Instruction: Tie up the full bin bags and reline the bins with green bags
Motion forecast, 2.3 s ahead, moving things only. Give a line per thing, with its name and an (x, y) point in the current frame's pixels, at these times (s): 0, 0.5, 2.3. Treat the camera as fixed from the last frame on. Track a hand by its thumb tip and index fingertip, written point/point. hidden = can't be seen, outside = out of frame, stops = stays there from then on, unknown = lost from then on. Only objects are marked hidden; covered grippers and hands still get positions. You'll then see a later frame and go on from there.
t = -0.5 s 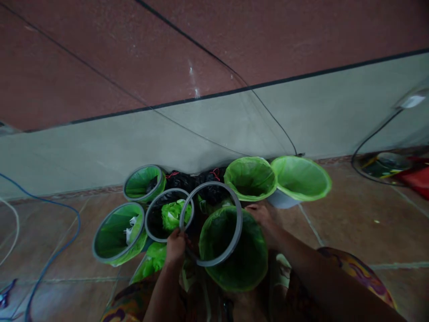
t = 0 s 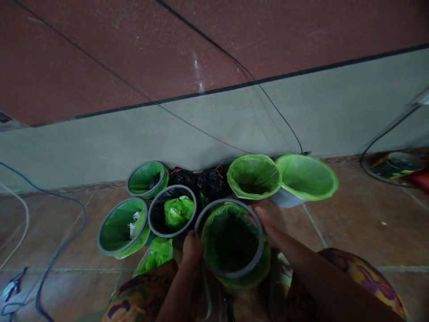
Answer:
grey bin rim ring: (229, 238) (233, 235) (237, 245)
left hand: (195, 237)/(199, 237) (200, 235)/(203, 234) (204, 246)/(204, 246)

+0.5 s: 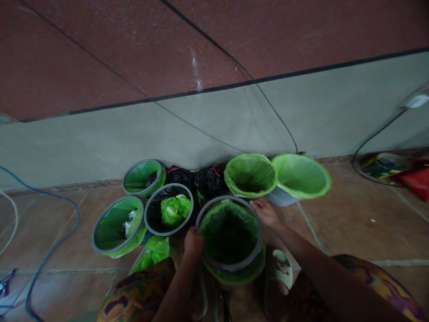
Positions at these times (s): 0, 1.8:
grey bin rim ring: (229, 233) (233, 243)
left hand: (197, 233)/(200, 232) (201, 244)/(201, 244)

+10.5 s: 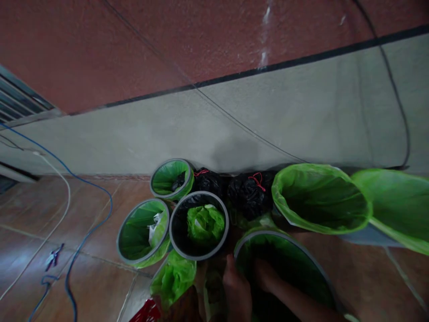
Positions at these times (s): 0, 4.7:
left hand: (236, 271)/(237, 257) outside

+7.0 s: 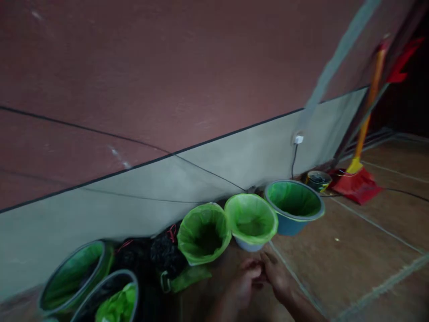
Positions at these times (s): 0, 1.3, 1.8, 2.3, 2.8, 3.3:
black-lined bin holding green waste: (107, 301) outside outside outside outside outside
left hand: (262, 272)/(263, 266) outside outside outside outside outside

